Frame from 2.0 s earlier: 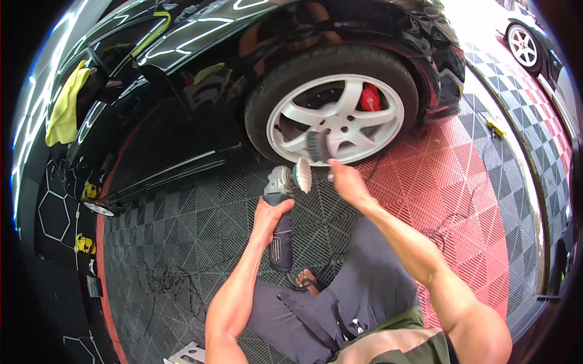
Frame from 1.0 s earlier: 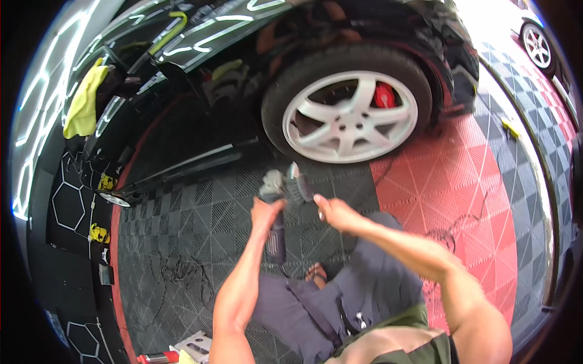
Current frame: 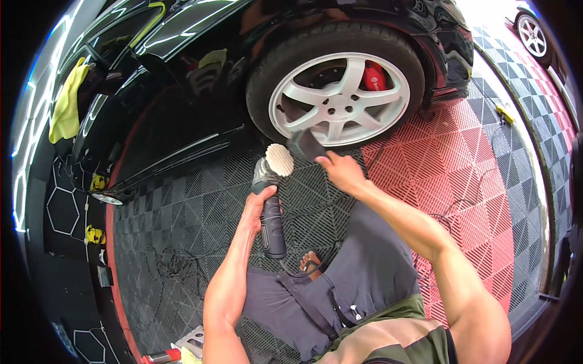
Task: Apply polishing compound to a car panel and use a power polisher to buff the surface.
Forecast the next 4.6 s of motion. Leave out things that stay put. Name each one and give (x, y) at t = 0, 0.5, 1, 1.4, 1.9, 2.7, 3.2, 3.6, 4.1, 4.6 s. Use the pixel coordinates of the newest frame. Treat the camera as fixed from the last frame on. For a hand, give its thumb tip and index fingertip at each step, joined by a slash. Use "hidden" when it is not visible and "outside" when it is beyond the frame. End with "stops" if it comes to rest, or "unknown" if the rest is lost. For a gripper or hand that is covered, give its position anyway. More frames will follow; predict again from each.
grey and black corded power polisher: (270, 200) (274, 199) (277, 192) (264, 198) (271, 191) (283, 193) (267, 191) (267, 191) (274, 199) (272, 195)
black pad cleaning brush: (309, 147) (323, 144) (308, 154) (293, 175) (298, 160) (341, 127) (294, 158) (294, 140) (319, 160) (303, 150)
left hand: (275, 184)/(274, 186) (282, 185)/(279, 181) (285, 184)/(279, 176) (274, 185)/(268, 177) (277, 179)/(276, 181) (291, 178)/(289, 178) (280, 176)/(273, 170) (274, 176)/(270, 175) (277, 180)/(278, 183) (276, 178)/(276, 178)
right hand: (318, 162)/(328, 159) (326, 154)/(333, 150) (318, 164)/(319, 186) (310, 173)/(314, 199) (311, 167)/(317, 172) (345, 142)/(351, 141) (310, 159)/(323, 188) (300, 158)/(305, 173) (325, 168)/(335, 166) (321, 158)/(330, 156)

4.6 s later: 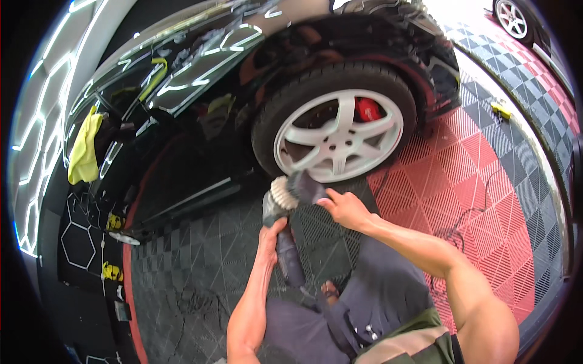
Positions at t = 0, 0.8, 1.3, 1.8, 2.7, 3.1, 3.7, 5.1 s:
grey and black corded power polisher: (282, 233) (273, 235) (271, 239) (272, 237) (277, 233) (285, 233) (282, 235) (287, 233)
black pad cleaning brush: (307, 188) (290, 209) (285, 199) (301, 191) (313, 170) (307, 184) (317, 182) (316, 193)
left hand: (284, 217)/(285, 217) (279, 221)/(272, 215) (279, 222)/(273, 215) (269, 221)/(281, 224) (283, 220)/(277, 213) (289, 219)/(283, 213) (288, 221)/(282, 216) (292, 219)/(291, 217)
right hand: (323, 194)/(333, 191) (303, 207)/(313, 232) (302, 201)/(311, 228) (315, 201)/(326, 191) (319, 187)/(324, 212) (322, 190)/(321, 214) (323, 189)/(319, 216) (327, 202)/(335, 193)

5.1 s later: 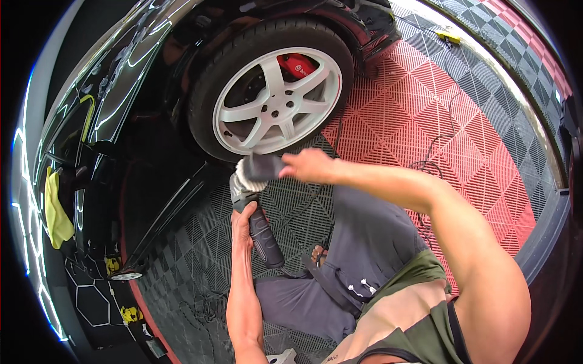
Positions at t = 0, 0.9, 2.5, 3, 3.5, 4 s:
grey and black corded power polisher: (254, 215) (254, 216) (239, 199) (250, 182) (222, 219) (106, 275)
black pad cleaning brush: (264, 167) (254, 173) (488, 256) stops
left hand: (253, 200)/(253, 198) (250, 197)/(243, 191) (236, 186)/(239, 187) (252, 169)/(246, 166) (219, 209)/(222, 207) (92, 266)/(115, 245)
right hand: (279, 172)/(287, 160) (265, 184)/(276, 209) (474, 209)/(494, 204) (309, 202)/(287, 184) (247, 259)/(254, 208) (92, 272)/(138, 319)

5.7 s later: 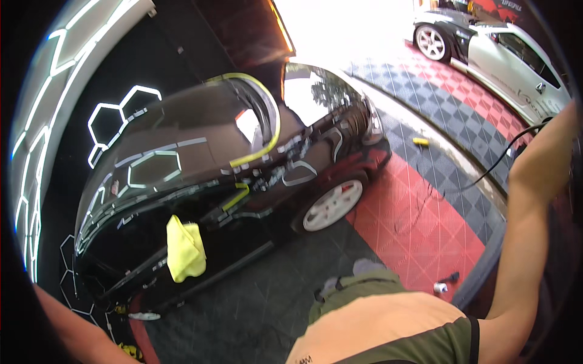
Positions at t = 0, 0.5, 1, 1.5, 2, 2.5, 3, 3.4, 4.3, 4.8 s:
grey and black corded power polisher: hidden hidden (83, 259) (80, 252) (75, 227) (70, 191) (167, 170) (296, 190) (332, 150) (323, 145)

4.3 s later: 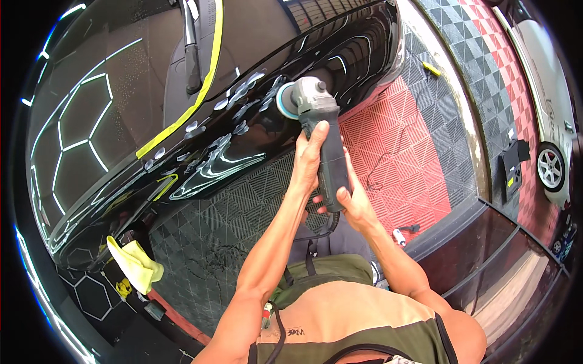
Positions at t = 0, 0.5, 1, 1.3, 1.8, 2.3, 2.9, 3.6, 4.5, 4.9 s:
grey and black corded power polisher: (323, 141) (306, 114) (248, 148) (215, 171) (189, 186) (221, 167) (267, 132) (250, 154) (180, 185) (220, 164)
left hand: (322, 121)/(331, 126) (311, 96)/(314, 100) (246, 135)/(257, 132) (208, 162)/(225, 158) (182, 182)/(199, 162) (213, 161)/(232, 146) (269, 127)/(283, 118) (261, 158)/(260, 147) (183, 207)/(191, 190) (223, 175)/(231, 166)
right hand: (342, 185)/(338, 152) (319, 134)/(308, 146) (261, 168)/(260, 171) (225, 193)/(231, 192) (199, 210)/(209, 205) (221, 194)/(229, 185) (266, 159)/(272, 148) (238, 179)/(236, 173) (178, 217)/(191, 192) (205, 192)/(220, 170)

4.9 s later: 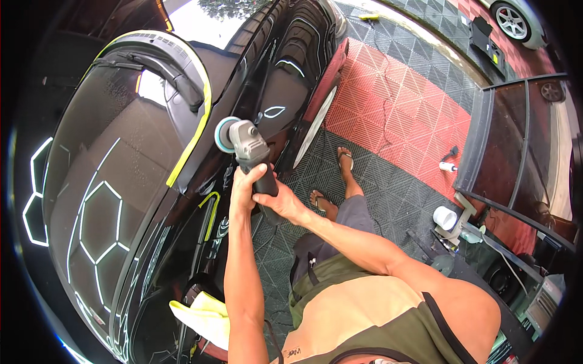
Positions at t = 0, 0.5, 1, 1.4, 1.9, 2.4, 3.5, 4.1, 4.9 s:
grey and black corded power polisher: (256, 162) (281, 139) (262, 181) (241, 206) (277, 145) (294, 105) (266, 157) (251, 153) (240, 169)
left hand: (264, 164)/(267, 158) (291, 132)/(289, 130) (274, 184)/(265, 175) (257, 214)/(248, 202) (285, 143)/(281, 135) (303, 97)/(298, 94) (273, 162)/(248, 147) (262, 160)/(235, 143) (249, 175)/(225, 154)
right hand: (255, 196)/(258, 176) (280, 163)/(278, 158) (260, 211)/(255, 209) (245, 241)/(241, 230) (280, 173)/(278, 169) (310, 128)/(305, 126) (296, 141)/(274, 121) (288, 137)/(263, 118) (278, 154)/(257, 130)

